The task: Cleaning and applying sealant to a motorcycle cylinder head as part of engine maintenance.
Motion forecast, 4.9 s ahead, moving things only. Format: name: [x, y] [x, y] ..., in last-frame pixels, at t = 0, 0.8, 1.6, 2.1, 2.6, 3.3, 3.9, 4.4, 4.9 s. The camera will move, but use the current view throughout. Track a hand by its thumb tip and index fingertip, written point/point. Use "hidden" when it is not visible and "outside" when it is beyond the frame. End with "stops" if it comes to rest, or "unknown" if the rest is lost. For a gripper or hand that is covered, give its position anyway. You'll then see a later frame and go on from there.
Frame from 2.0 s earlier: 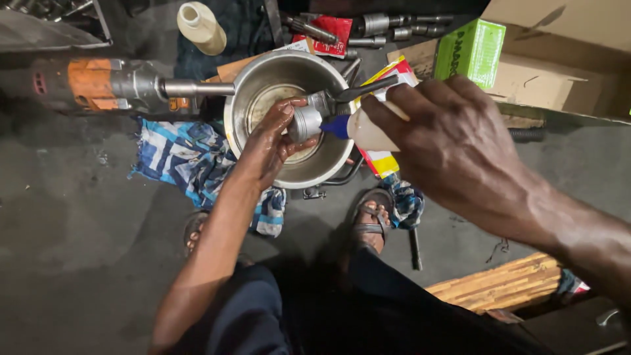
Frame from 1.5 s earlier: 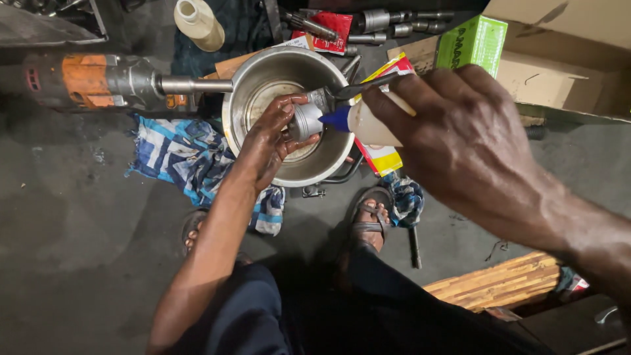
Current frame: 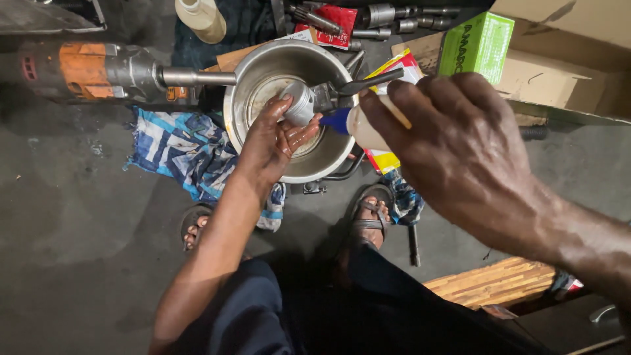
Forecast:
silver piston: [298, 104] [303, 105] [313, 114] [307, 113] [298, 118] [299, 111] [317, 132] [313, 121] [421, 96]
squeeze bottle with blue nozzle: [371, 122] [380, 114] [397, 125] [379, 135] [378, 118] [381, 127] [452, 186] [382, 212] [388, 201]
left hand: [287, 99]/[299, 97] [311, 127]/[294, 77] [298, 134]/[313, 113] [293, 133]/[313, 116] [292, 112]/[296, 102] [283, 99]/[295, 99] [312, 141]/[313, 106] [303, 128]/[314, 96] [404, 122]/[416, 80]
right hand: [414, 117]/[377, 90] [418, 118]/[385, 89] [446, 138]/[403, 94] [420, 130]/[387, 99] [422, 121]/[381, 91] [433, 136]/[402, 92] [447, 216]/[467, 161] [390, 222]/[400, 189] [402, 215]/[409, 186]

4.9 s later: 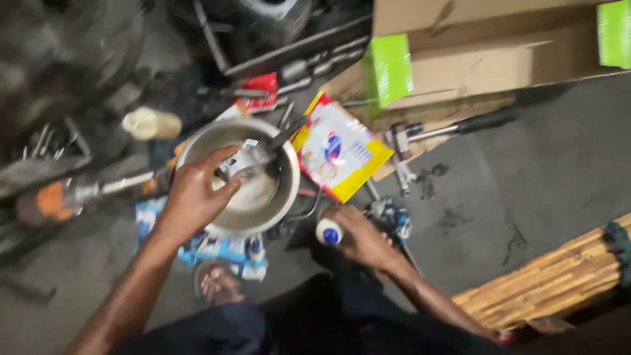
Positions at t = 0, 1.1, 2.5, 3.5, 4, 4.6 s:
silver piston: [240, 161] [446, 67] [439, 72] stops
finned metal cylinder head: hidden outside outside outside [350, 91] [286, 213]
left hand: [248, 180]/[245, 144] [440, 73]/[431, 59] outside outside [380, 28]/[317, 81] [327, 286]/[284, 281]
right hand: [335, 242]/[327, 215] [418, 220]/[428, 191] [423, 204]/[423, 199] [435, 195]/[438, 188] [425, 139]/[404, 116] [367, 205]/[320, 204]

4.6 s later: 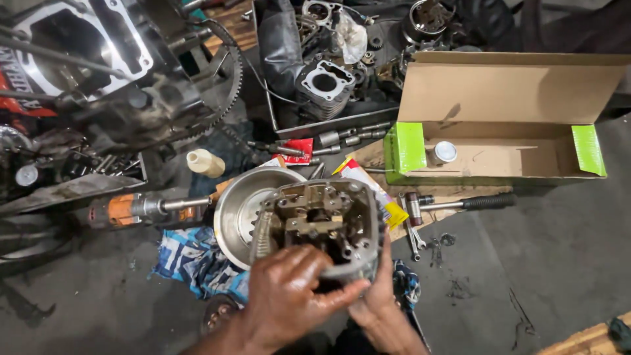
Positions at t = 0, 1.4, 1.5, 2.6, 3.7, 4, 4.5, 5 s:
finned metal cylinder head: [317, 227] [300, 251] [297, 254] [274, 275] [248, 260] [253, 259] [299, 277] [291, 257]
yellow, red and white plastic packet: [372, 192] [372, 192] [372, 192] [372, 192] [562, 103] [544, 116] [469, 113] [469, 113]
left hand: [358, 281]/[322, 272] [253, 221]/[271, 228] [253, 225]/[263, 233] [227, 307]/[241, 298] [290, 258]/[302, 257] [298, 264]/[309, 263] [266, 260]/[276, 257] [256, 255]/[267, 250]
right hand: [386, 233]/[346, 226] [352, 221]/[335, 209] [358, 220]/[338, 211] [319, 241]/[320, 220] [622, 97]/[621, 86] [585, 105]/[577, 100] [360, 222]/[365, 206] [276, 253]/[283, 191]

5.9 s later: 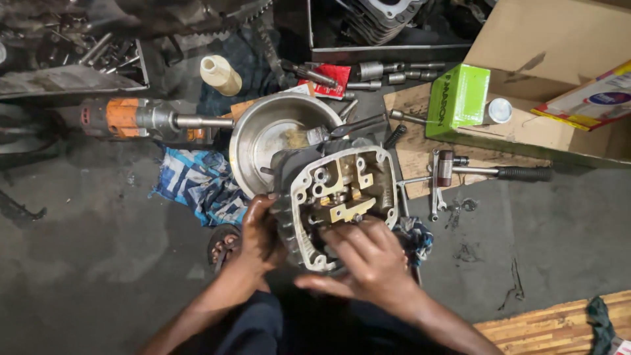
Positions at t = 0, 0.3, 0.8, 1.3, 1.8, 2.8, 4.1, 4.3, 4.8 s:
finned metal cylinder head: [337, 204] [345, 195] [403, 186] [414, 189] [418, 190] [352, 222] [423, 88] [422, 84] [410, 82]
thin metal engine valves: hidden hidden hidden hidden [301, 199] hidden [279, 200] [279, 198] [270, 206]
left hand: [272, 198]/[290, 194] [271, 187]/[294, 182] [343, 202]/[340, 176] [343, 215]/[341, 187] [301, 200]/[307, 186] [307, 244]/[297, 236] [274, 217]/[286, 208] [272, 216]/[283, 209] [274, 210]/[285, 206]
right hand: [310, 284]/[334, 246] [318, 260]/[365, 249] [447, 230]/[436, 227] [486, 233]/[457, 203] [482, 241]/[457, 228] [400, 257]/[396, 262] [484, 43]/[459, 70] [477, 42]/[446, 72] [460, 43]/[432, 64]

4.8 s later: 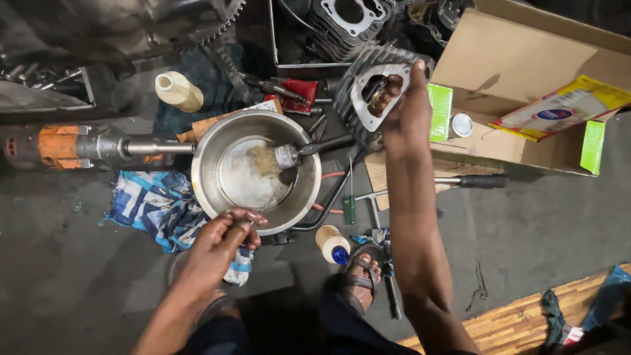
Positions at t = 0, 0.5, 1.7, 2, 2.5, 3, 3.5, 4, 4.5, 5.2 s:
finned metal cylinder head: [380, 96] [372, 99] [363, 114] stops
paintbrush with black and red handle: [300, 152] [300, 152] [278, 156] [273, 171] [282, 185] [288, 200] [296, 186] [301, 187] [303, 181] [301, 175]
thin metal engine valves: [244, 222] [247, 208] [223, 193] [217, 195] [230, 184] [244, 174] [242, 171] [243, 166] [245, 159] [236, 165]
left hand: [249, 226]/[260, 221] [246, 210]/[256, 208] [237, 197]/[245, 210] [225, 196]/[233, 189] [239, 179]/[248, 178] [246, 163]/[255, 172] [257, 169]/[266, 165] [256, 177]/[256, 170] [251, 170]/[248, 150] [248, 165]/[253, 172]
right hand: [424, 61]/[399, 80] [373, 67]/[358, 77] [268, 159]/[270, 162] [269, 176]/[266, 178] [288, 185]/[283, 167] [293, 200]/[288, 188] [283, 197]/[283, 181] [297, 184]/[307, 180] [292, 184]/[292, 167] [303, 187]/[298, 173]

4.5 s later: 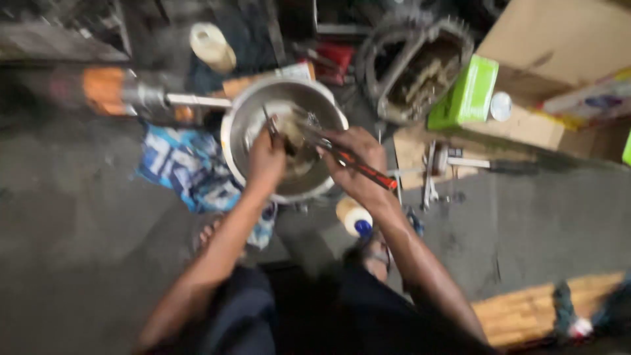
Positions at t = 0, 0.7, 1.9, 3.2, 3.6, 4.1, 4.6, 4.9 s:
paintbrush with black and red handle: [333, 149] [331, 143] [341, 149] [331, 169] [333, 149] [323, 141] [337, 169] [340, 155]
thin metal engine valves: [271, 125] [261, 131] [261, 144] [270, 129] [261, 129] [262, 128] [259, 130] [257, 133]
left hand: [276, 136]/[274, 116] [274, 131]/[278, 139] [274, 138]/[282, 137] [274, 134]/[285, 137] [271, 132]/[281, 135] [269, 132]/[276, 128] [266, 127]/[276, 124] [265, 128]/[273, 126]
right hand: [320, 151]/[322, 133] [331, 156]/[327, 142] [322, 159]/[317, 143] [326, 167]/[320, 151] [324, 164]/[316, 150] [326, 150]/[322, 138] [314, 178]/[307, 162] [327, 159]/[320, 141]

